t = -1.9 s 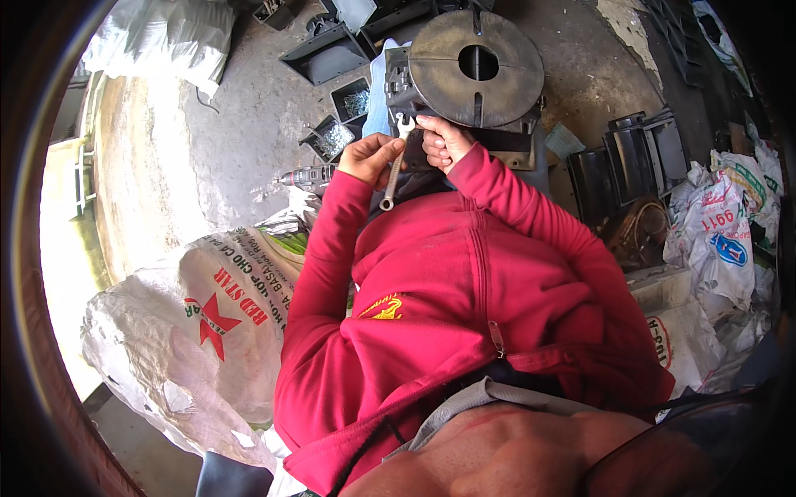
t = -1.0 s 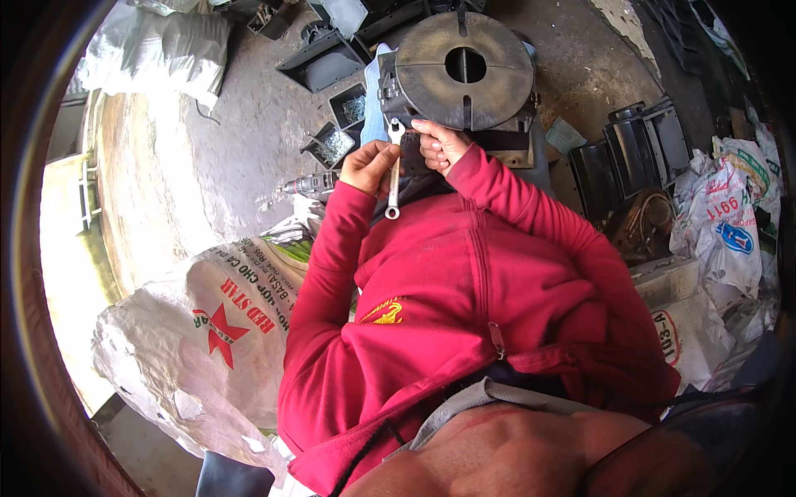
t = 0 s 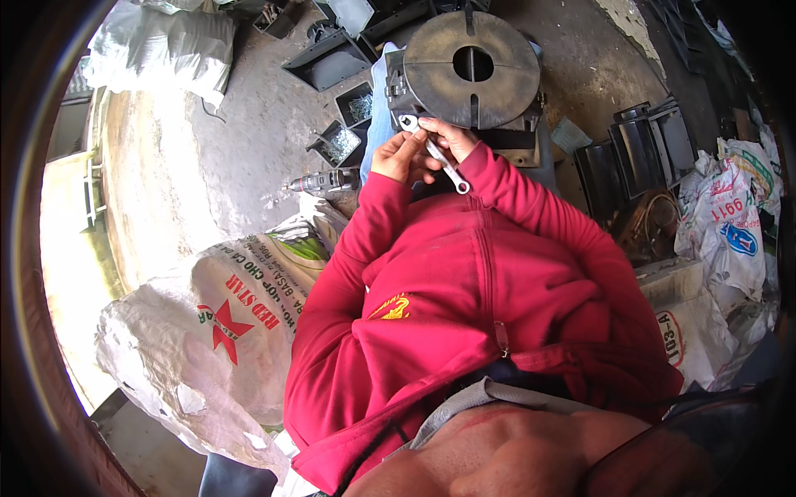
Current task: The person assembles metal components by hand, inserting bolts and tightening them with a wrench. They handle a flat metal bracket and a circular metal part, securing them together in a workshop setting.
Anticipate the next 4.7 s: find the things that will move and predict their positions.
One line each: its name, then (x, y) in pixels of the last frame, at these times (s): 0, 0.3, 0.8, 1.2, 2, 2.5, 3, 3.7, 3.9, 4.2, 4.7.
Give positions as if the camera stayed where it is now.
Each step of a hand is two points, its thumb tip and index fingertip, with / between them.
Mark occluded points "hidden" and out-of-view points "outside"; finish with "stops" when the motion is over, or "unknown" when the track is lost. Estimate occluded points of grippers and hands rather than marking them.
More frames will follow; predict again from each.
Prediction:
silver combination wrench: (435, 153) (380, 155) (419, 167) (426, 153) hidden hidden hidden (308, 134) (445, 178) (505, 189) (502, 202)
handful of silver bolts: hidden hidden hidden hidden hidden hidden hidden (563, 160) (533, 172) hidden hidden
left hand: (418, 134)/(423, 144) (391, 130)/(394, 141) (410, 144)/(412, 157) (411, 130)/(416, 142) (394, 139)/(382, 77) (395, 133)/(384, 80) (375, 129)/(375, 81) (354, 136)/(353, 121) (467, 172)/(479, 159) (501, 193)/(521, 174) (499, 197)/(513, 186)
right hand: (424, 118)/(437, 138) (424, 120)/(436, 132) (424, 118)/(440, 137) (426, 118)/(437, 137) (421, 131)/(412, 141) (525, 136)/(524, 57) (507, 134)/(503, 69) (572, 124)/(537, 116) (547, 136)/(507, 130) (529, 141)/(487, 142) (521, 142)/(478, 142)

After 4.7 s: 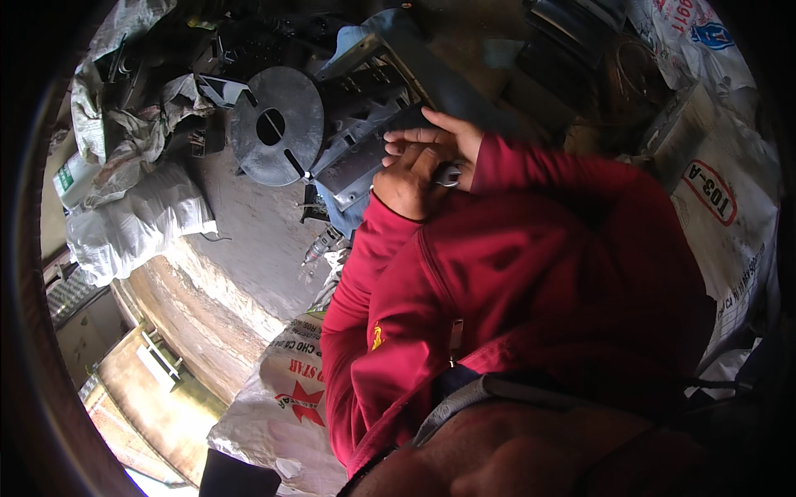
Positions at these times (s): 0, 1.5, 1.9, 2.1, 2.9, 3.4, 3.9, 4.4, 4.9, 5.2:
silver combination wrench: (446, 175) (356, 160) (363, 157) (381, 147) (415, 134) (417, 126) (411, 124) stops
metal bracket assembly with slotted disc: (321, 127) (320, 117) (319, 117) (321, 119) (330, 112) (337, 107) stops
left hand: (443, 172)/(444, 155) (375, 148)/(368, 142) (378, 144)/(368, 138) (384, 131)/(374, 124) (405, 120)/(408, 99) (403, 110)/(406, 99) (401, 112)/(400, 100) (399, 115)/(399, 97) (411, 112)/(404, 96) (410, 110)/(402, 98)
right hand: (424, 111)/(391, 141) (420, 102)/(415, 110) (415, 99)/(418, 107) (413, 98)/(421, 107) (422, 102)/(433, 115) (414, 102)/(432, 118) (412, 104)/(418, 115) (412, 102)/(411, 114) (418, 100)/(428, 114) (422, 98)/(431, 113)

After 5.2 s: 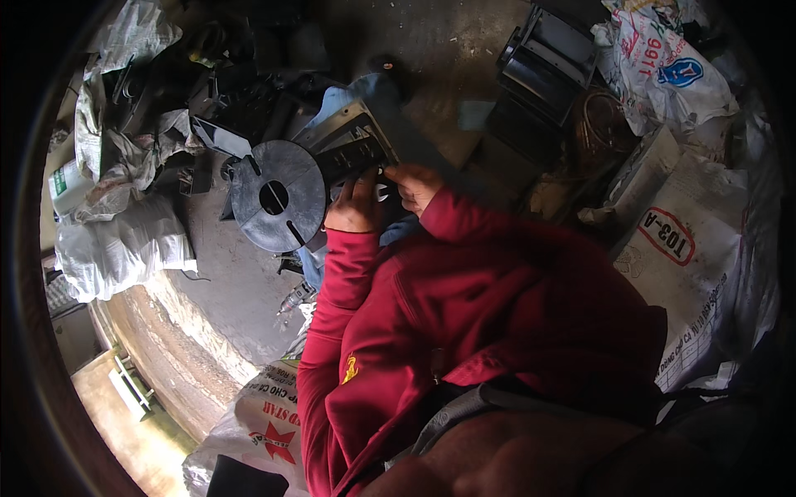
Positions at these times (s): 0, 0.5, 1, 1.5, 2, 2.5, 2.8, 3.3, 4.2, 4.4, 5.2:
silver combination wrench: (379, 193) (393, 191) (394, 196) (395, 197) (399, 190) (392, 206) (398, 203) (394, 200) (377, 224) (400, 210) (362, 188)
left hand: (380, 180)/(373, 169) (390, 180)/(384, 168) (389, 181)/(382, 168) (389, 188)/(389, 168) (395, 173)/(385, 177) (389, 184)/(381, 173) (391, 183)/(386, 170) (386, 182)/(380, 170) (386, 240)/(386, 237) (385, 231)/(386, 226) (351, 221)/(351, 191)

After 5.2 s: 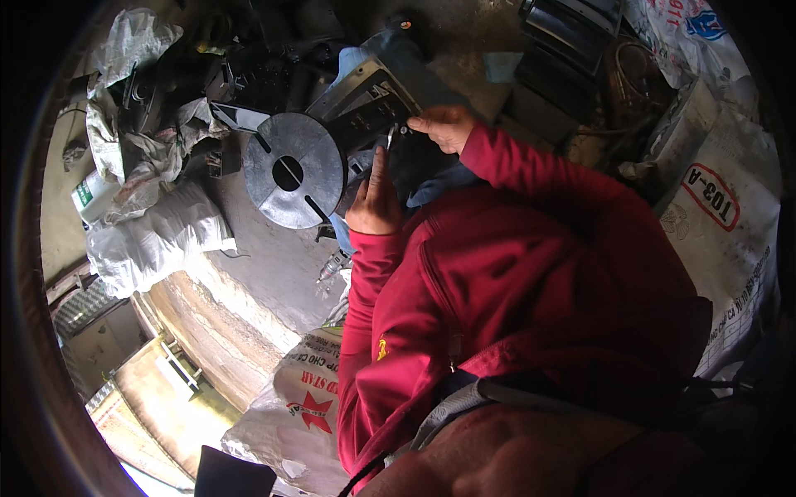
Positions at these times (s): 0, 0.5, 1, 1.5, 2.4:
silver combination wrench: (387, 147) (382, 160) (420, 172) (443, 161) (416, 181)
left hand: (379, 182)/(375, 150) (385, 183)/(378, 170) (428, 187)/(430, 182) (438, 156)/(451, 159) (412, 170)/(420, 180)

